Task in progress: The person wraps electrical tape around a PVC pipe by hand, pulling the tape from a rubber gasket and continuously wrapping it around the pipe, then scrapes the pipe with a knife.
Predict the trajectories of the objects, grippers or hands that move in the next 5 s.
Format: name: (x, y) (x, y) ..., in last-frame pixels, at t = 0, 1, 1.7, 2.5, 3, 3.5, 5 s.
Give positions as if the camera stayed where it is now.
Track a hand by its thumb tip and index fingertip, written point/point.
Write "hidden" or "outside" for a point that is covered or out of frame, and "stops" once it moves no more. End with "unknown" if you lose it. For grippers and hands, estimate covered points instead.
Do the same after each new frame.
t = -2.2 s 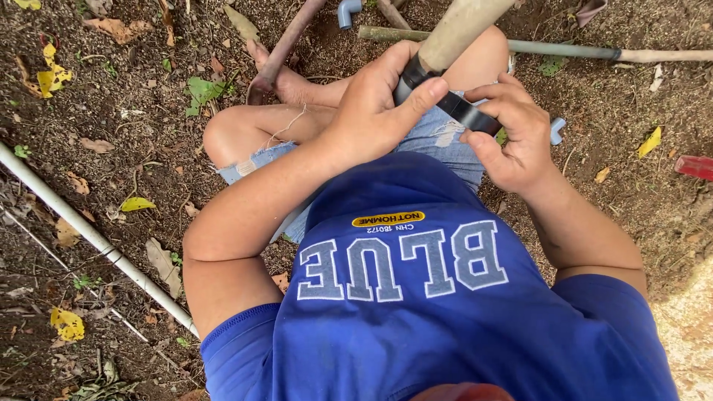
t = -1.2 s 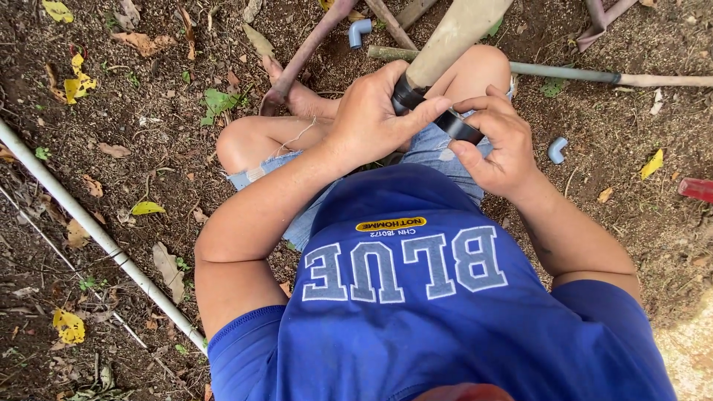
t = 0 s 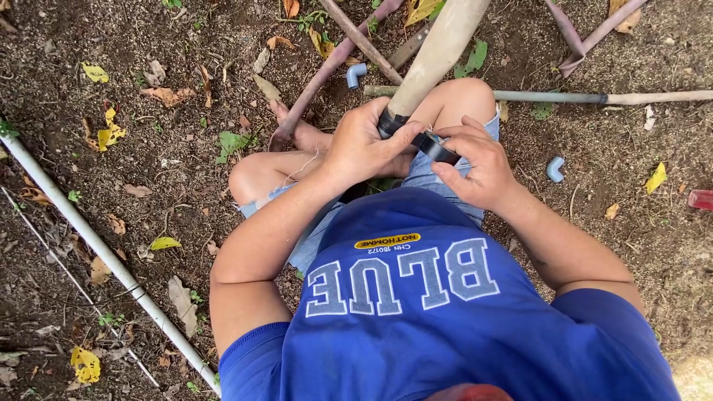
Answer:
black electrical tape roll: (439, 149) (436, 149) (434, 145) (432, 129) (429, 119) (429, 116) (413, 121)
grey PVC pipe with beige hose attached: (390, 123) (389, 124) (391, 116) (384, 111) (380, 121) (374, 107) (371, 130)
left hand: (419, 129)/(397, 133) (415, 124)/(405, 115) (395, 113)/(400, 109) (382, 114)/(387, 121) (392, 133)/(386, 122) (385, 113)/(372, 104) (390, 140)/(373, 136)
right hand: (430, 168)/(440, 159) (425, 165)/(436, 158) (424, 163)/(436, 153) (426, 142)/(436, 148) (416, 143)/(432, 138) (412, 130)/(430, 130) (397, 130)/(391, 120)

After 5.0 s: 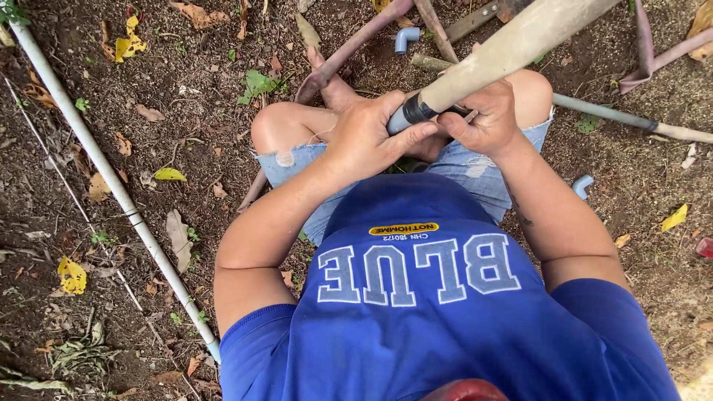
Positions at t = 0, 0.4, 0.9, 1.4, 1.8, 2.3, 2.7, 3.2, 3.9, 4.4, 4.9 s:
black electrical tape roll: (457, 113) (433, 82) (440, 77) (442, 77) (444, 65) (425, 77) (425, 78) (428, 68) (420, 43) (410, 38) (371, 101)
grey PVC pipe with beige hose attached: (410, 113) (422, 129) (421, 127) (419, 124) (443, 131) (443, 131) (439, 126) (444, 116) (437, 96) (443, 95) (422, 67)
left hand: (430, 129)/(410, 120) (438, 146)/(419, 140) (436, 146)/(419, 126) (430, 139)/(424, 118) (434, 138)/(423, 114) (439, 139)/(439, 81) (443, 141)/(434, 73) (449, 134)/(442, 75) (436, 108)/(415, 83) (447, 107)/(428, 84) (422, 103)/(405, 100)
right hand: (437, 119)/(433, 105) (431, 100)/(440, 108) (438, 110)/(446, 96) (442, 108)/(437, 92) (469, 85)/(431, 64) (439, 73)/(431, 66) (447, 165)/(450, 147) (435, 102)/(453, 64) (421, 72)/(425, 63) (409, 51)/(410, 67) (372, 135)/(393, 137)

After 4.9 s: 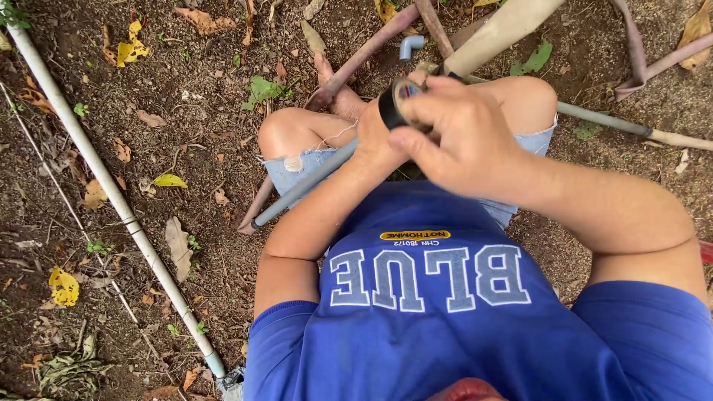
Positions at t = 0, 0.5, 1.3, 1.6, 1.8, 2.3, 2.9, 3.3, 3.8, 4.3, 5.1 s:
black electrical tape roll: (399, 106) (427, 166) (474, 169) (480, 159) (479, 148) (486, 120) (467, 84) (445, 36) (405, 4) (397, 32) (441, 26)
grey PVC pipe with beige hose attached: (435, 78) (416, 77) (395, 75) (396, 86) (403, 96) (410, 114) (417, 133) (416, 129) (416, 124) (445, 134) (447, 126)
left hand: (434, 112)/(417, 109) (419, 87)/(398, 70) (396, 88)/(376, 67) (400, 97)/(383, 80) (414, 115)/(393, 95) (417, 130)/(426, 100) (426, 146)/(438, 129) (414, 134)/(435, 119) (410, 126)/(428, 120) (441, 140)/(433, 109) (437, 84)/(450, 78)
right hand: (398, 138)/(419, 140) (422, 195)/(429, 181) (460, 190)/(478, 189) (466, 177)/(485, 176) (464, 166)/(482, 168) (472, 132)/(487, 131) (470, 120)/(466, 118) (447, 84)/(431, 55) (432, 31)/(414, 23) (427, 42)/(431, 54) (503, 4)/outside

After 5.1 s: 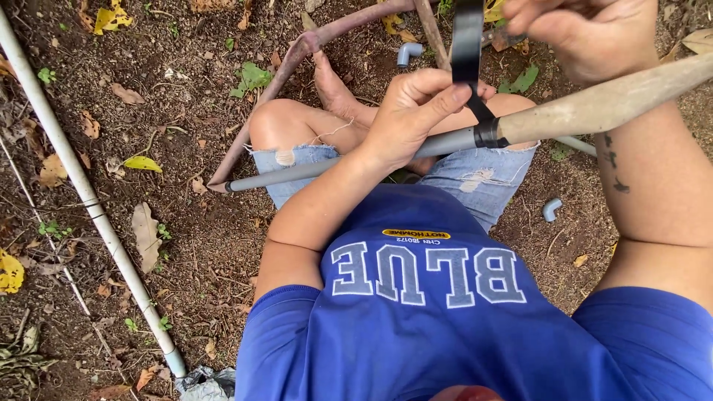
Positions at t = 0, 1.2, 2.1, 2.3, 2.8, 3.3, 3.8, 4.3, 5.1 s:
black electrical tape roll: (468, 39) (465, 64) (427, 50) (416, 141) (428, 219) (448, 230) (453, 234) (464, 217) (468, 154)
grey PVC pipe with beige hose attached: (470, 137) (467, 136) (343, 155) (496, 97) (472, 102) (462, 101) (450, 126) (442, 117) (441, 130)
left hand: (466, 95)/(478, 90) (463, 147)/(460, 118) (468, 122)/(467, 107) (477, 118)/(458, 109) (467, 119)/(445, 103) (450, 125)/(446, 96) (435, 161)/(440, 114) (440, 132)/(432, 115) (448, 146)/(435, 131)
right hand: (530, 27)/outside (456, 114)/(453, 88) (409, 85)/(450, 89) (389, 179)/(411, 159) (410, 257)/(426, 237) (433, 275)/(455, 249) (439, 270)/(459, 247) (460, 242)/(470, 228) (459, 181)/(465, 158)

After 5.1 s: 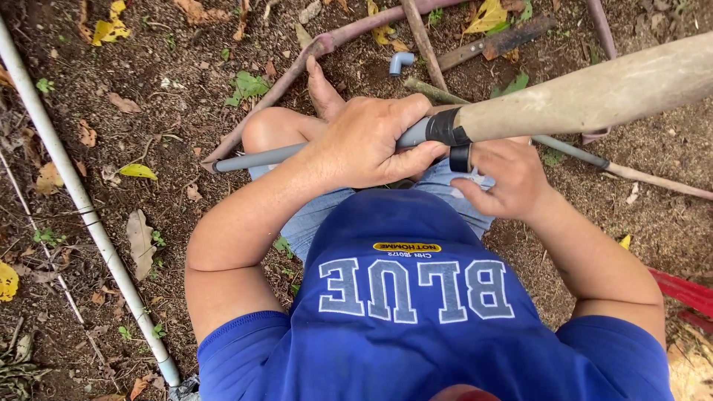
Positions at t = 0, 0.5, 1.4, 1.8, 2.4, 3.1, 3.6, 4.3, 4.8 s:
black electrical tape roll: (461, 156) (476, 93) (465, 123) (472, 121) (467, 128) (453, 108) (458, 46) (443, 58) (454, 169)
grey PVC pipe with beige hose attached: (432, 129) (477, 168) (480, 170) (480, 165) (490, 162) (479, 138) (469, 103) (435, 110) (470, 119)
left hand: (438, 144)/(426, 131) (472, 182)/(461, 161) (469, 184)/(467, 160) (467, 184)/(474, 167) (467, 177)/(482, 154) (463, 159)/(469, 136) (460, 127)/(458, 101) (469, 119)/(463, 108) (456, 139)/(476, 99)
right hand: (452, 182)/(459, 160) (501, 106)/(467, 88) (496, 147)/(468, 136) (503, 142)/(480, 130) (495, 148)/(481, 145) (478, 108)/(466, 93) (491, 191)/(476, 175) (453, 89)/(469, 93) (440, 200)/(453, 190)

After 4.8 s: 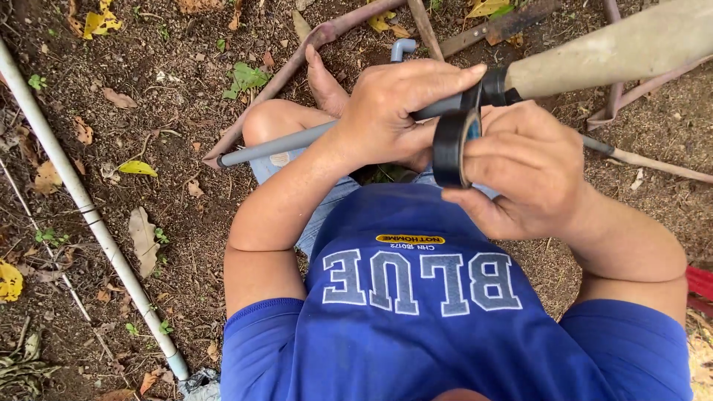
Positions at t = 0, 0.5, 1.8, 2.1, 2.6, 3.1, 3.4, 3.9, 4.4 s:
black electrical tape roll: (457, 148) (467, 168) (488, 165) (488, 154) (473, 104) (477, 112) (479, 124) (479, 132) (483, 123)
grey PVC pipe with beige hose attached: (472, 95) (471, 93) (473, 83) (473, 77) (452, 40) (456, 48) (472, 80) (464, 101) (472, 96)
left hand: (458, 117)/(478, 72) (460, 114)/(462, 79) (455, 103)/(462, 87) (452, 99)/(460, 76) (449, 57)/(443, 22) (456, 62)/(451, 39) (468, 93)/(464, 82) (468, 88)/(460, 115) (480, 82)/(468, 95)
right hand: (443, 181)/(456, 170) (456, 198)/(472, 189) (478, 195)/(490, 181) (479, 182)/(497, 174) (469, 137)/(488, 121) (467, 144)/(488, 131) (472, 155)/(485, 137) (468, 150)/(483, 139) (476, 142)/(487, 130)

